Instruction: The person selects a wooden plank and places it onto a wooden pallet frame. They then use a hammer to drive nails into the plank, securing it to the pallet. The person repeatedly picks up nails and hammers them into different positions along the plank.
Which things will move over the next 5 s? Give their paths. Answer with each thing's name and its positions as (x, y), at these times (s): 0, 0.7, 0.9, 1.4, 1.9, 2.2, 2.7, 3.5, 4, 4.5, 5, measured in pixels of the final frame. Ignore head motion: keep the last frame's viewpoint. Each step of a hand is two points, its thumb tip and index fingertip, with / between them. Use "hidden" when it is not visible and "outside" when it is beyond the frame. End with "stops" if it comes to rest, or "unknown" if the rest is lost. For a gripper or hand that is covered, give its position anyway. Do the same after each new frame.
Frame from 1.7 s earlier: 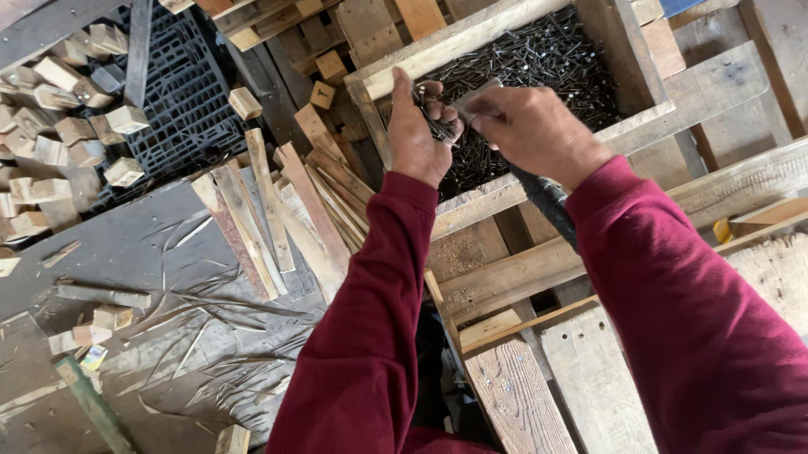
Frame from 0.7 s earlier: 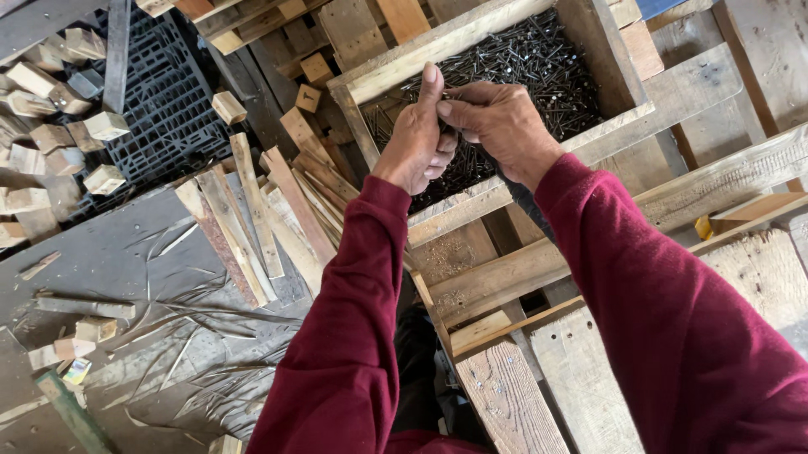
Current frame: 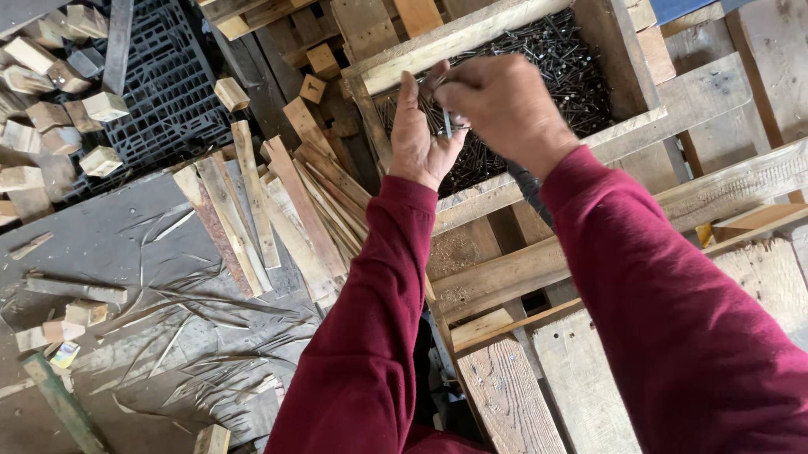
claw hammer with black grip: (520, 174) (520, 174) (520, 174) (520, 174) (518, 172) (546, 187) outside outside outside outside outside
handful of dark nails: (436, 107) (449, 125) (447, 128) (451, 122) (466, 298) (478, 304) (647, 451) outside outside outside outside
left hand: (404, 43)/(457, 37) (367, 79)/(432, 83) (370, 68)/(437, 90) (433, 55)/(464, 86) (463, 248)/(478, 269) (481, 286)/(500, 273) (673, 436)/(670, 433) outside outside outside outside
right hand: (447, 87)/(445, 86) (474, 136)/(484, 142) (499, 132)/(505, 138) (536, 155)/(528, 147) (514, 230)/(545, 175) (562, 254)/(560, 212) outside outside outside outside outside

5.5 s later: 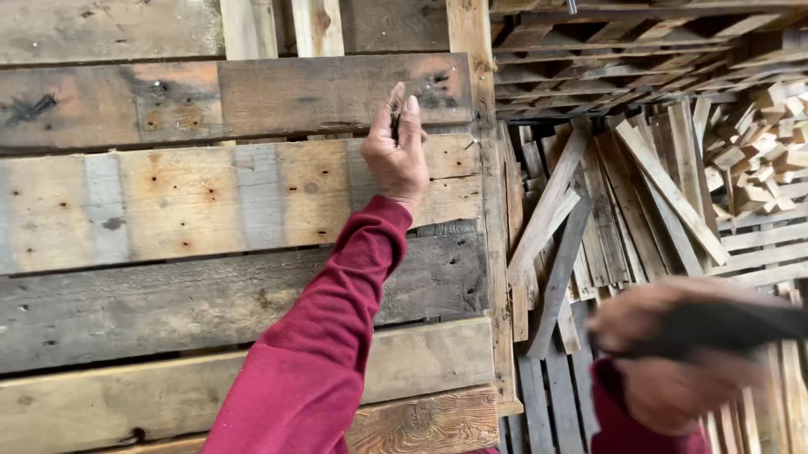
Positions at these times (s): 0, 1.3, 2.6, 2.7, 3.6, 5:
claw hammer with black grip: (745, 322) (513, 217) (502, 292) (499, 286) (523, 284) (529, 306)
handful of dark nails: (396, 124) (395, 123) (436, 188) (440, 195) (399, 165) (416, 171)
left hand: (413, 104)/(407, 89) (405, 111)/(402, 101) (461, 192)/(459, 189) (463, 197)/(464, 195) (418, 148)/(421, 161) (419, 143)/(434, 151)
right hand: (681, 317)/(631, 292) (530, 256)/(525, 269) (496, 345)/(491, 351) (499, 343)/(494, 352) (528, 325)/(519, 341) (526, 361)/(513, 366)

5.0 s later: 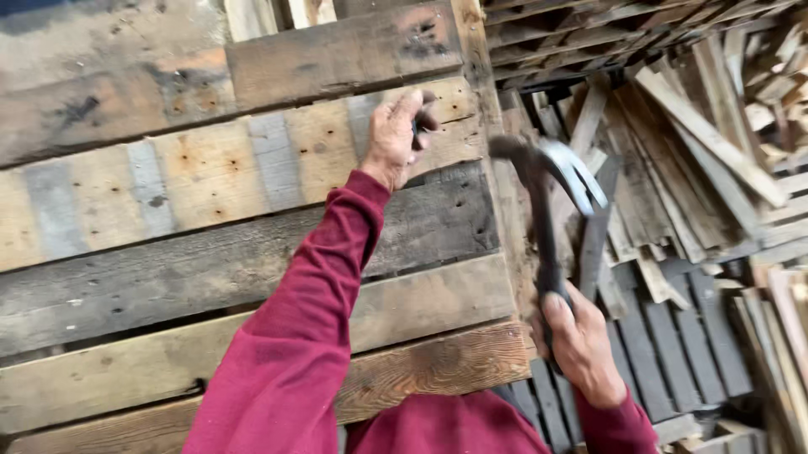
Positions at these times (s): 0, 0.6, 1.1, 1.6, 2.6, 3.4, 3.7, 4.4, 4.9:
claw hammer with black grip: (545, 240) (491, 291) (520, 304) (541, 269) (508, 318) (530, 275) outside (604, 229) (568, 222)
handful of dark nails: (417, 124) (400, 208) (441, 189) (449, 186) (390, 197) (398, 180) stops
left hand: (416, 95)/(432, 102) (411, 175)/(416, 179) (467, 182)/(466, 175) (477, 189)/(477, 179) (404, 186)/(404, 183) (413, 163)/(414, 164) (414, 166)/(414, 165) (416, 162)/(413, 157) (412, 165)/(415, 169)
right hand: (547, 292)/(536, 301) (501, 341)/(509, 342) (525, 354)/(516, 354) (552, 327)/(541, 335) (520, 368)/(514, 384) (550, 326)/(543, 338) (792, 394)/(729, 360) (619, 293)/(602, 302) (579, 268)/(567, 279)

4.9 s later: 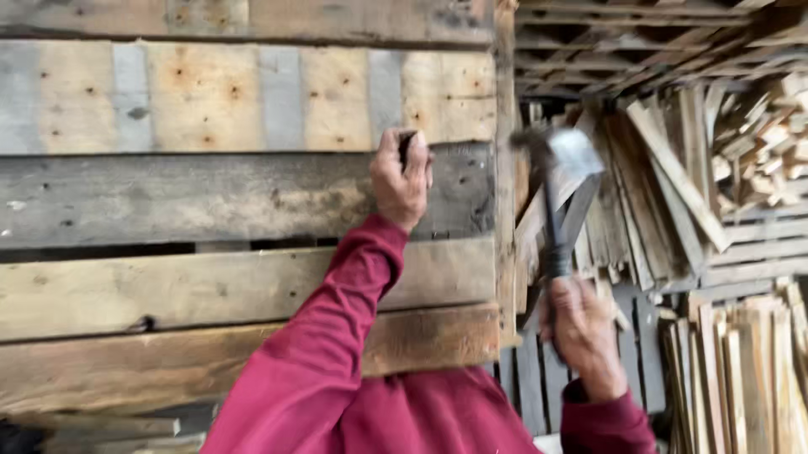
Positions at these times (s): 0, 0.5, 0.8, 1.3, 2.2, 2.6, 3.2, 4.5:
claw hammer with black grip: (555, 227) (520, 244) (504, 282) (507, 292) (647, 391) outside (517, 298) (434, 139)
handful of dark nails: (404, 149) (416, 196) (415, 209) (443, 201) (410, 176) (413, 178) (412, 175) hidden
left hand: (420, 141)/(421, 146) (424, 158)/(430, 165) (417, 167)/(426, 180) (473, 209)/(471, 204) (424, 165)/(422, 152) (428, 168)/(427, 169) (420, 167)/(424, 167) (173, 237)/(168, 249)
right hand: (558, 272)/(543, 281) (528, 298)/(513, 304) (511, 324)/(503, 330) (502, 345)/(503, 349) (590, 366)/(565, 354) (741, 430)/(681, 409) (528, 343)/(522, 354) (478, 264)/(503, 248)

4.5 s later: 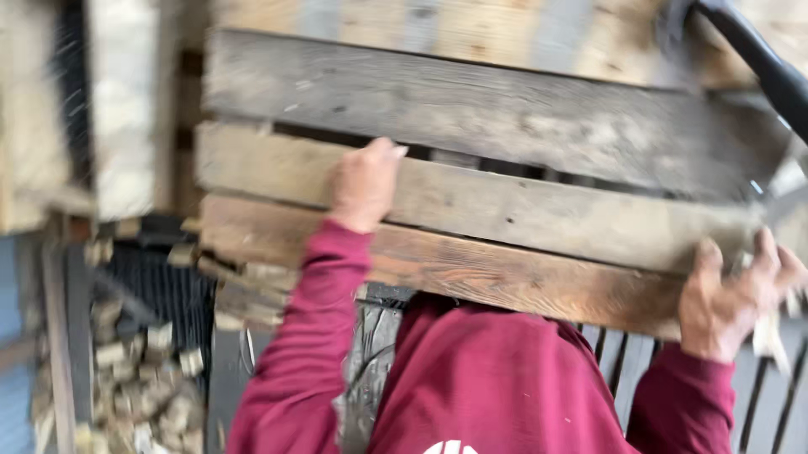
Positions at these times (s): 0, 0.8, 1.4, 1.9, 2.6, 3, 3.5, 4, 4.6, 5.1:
claw hammer with black grip: (751, 50) (751, 50) (751, 50) (751, 50) (751, 50) (751, 50) (751, 50) (784, 62) (667, 371) (749, 399)
handful of dark nails: hidden hidden hidden (503, 238) (595, 286) (629, 277) (689, 222) (671, 210) (720, 224) (716, 235)
smooth grey-tan wooden plank: (454, 199) (439, 224) (440, 222) (453, 228) (486, 232) (490, 227) (461, 220) stops
left hand: (398, 150)/(387, 161) (371, 176)/(362, 171) (378, 174)/(371, 164) (525, 205)/(537, 227) (609, 257)/(624, 266) (644, 250)/(644, 263) (719, 231)/(721, 220) (704, 212)/(703, 207) (747, 246)/(754, 234) (745, 255)/(750, 248)
right hand: (709, 252)/(760, 240) (710, 283)/(714, 279) (715, 278)/(713, 274) (697, 299)/(703, 281) (680, 298)/(696, 286) (687, 304)/(701, 290) outside (768, 154)/(792, 152) (595, 398)/(603, 392) (653, 408)/(655, 407)

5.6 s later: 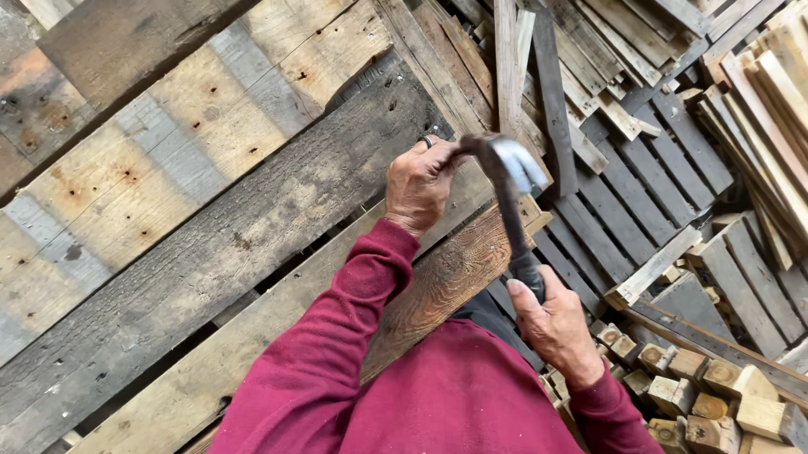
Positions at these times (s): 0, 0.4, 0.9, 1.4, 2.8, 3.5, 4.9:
claw hammer with black grip: (515, 227) (530, 226) (512, 230) (504, 222) (503, 265) (746, 405) (719, 310)
handful of dark nails: (433, 151) (386, 141) (383, 142) (384, 146) (424, 178) (434, 182) (395, 169)
left hand: (464, 158)/(463, 148) (394, 134)/(401, 120) (390, 131)/(389, 114) (386, 136)/(394, 125) (458, 186)/(451, 158) (453, 175)/(461, 159) (405, 155)/(412, 153)
right hand: (519, 292)/(524, 295) (541, 281)/(519, 261) (527, 269)/(515, 277) (527, 272)/(516, 282) (502, 318)/(495, 314) (686, 429)/(611, 372) (630, 355)/(607, 316)

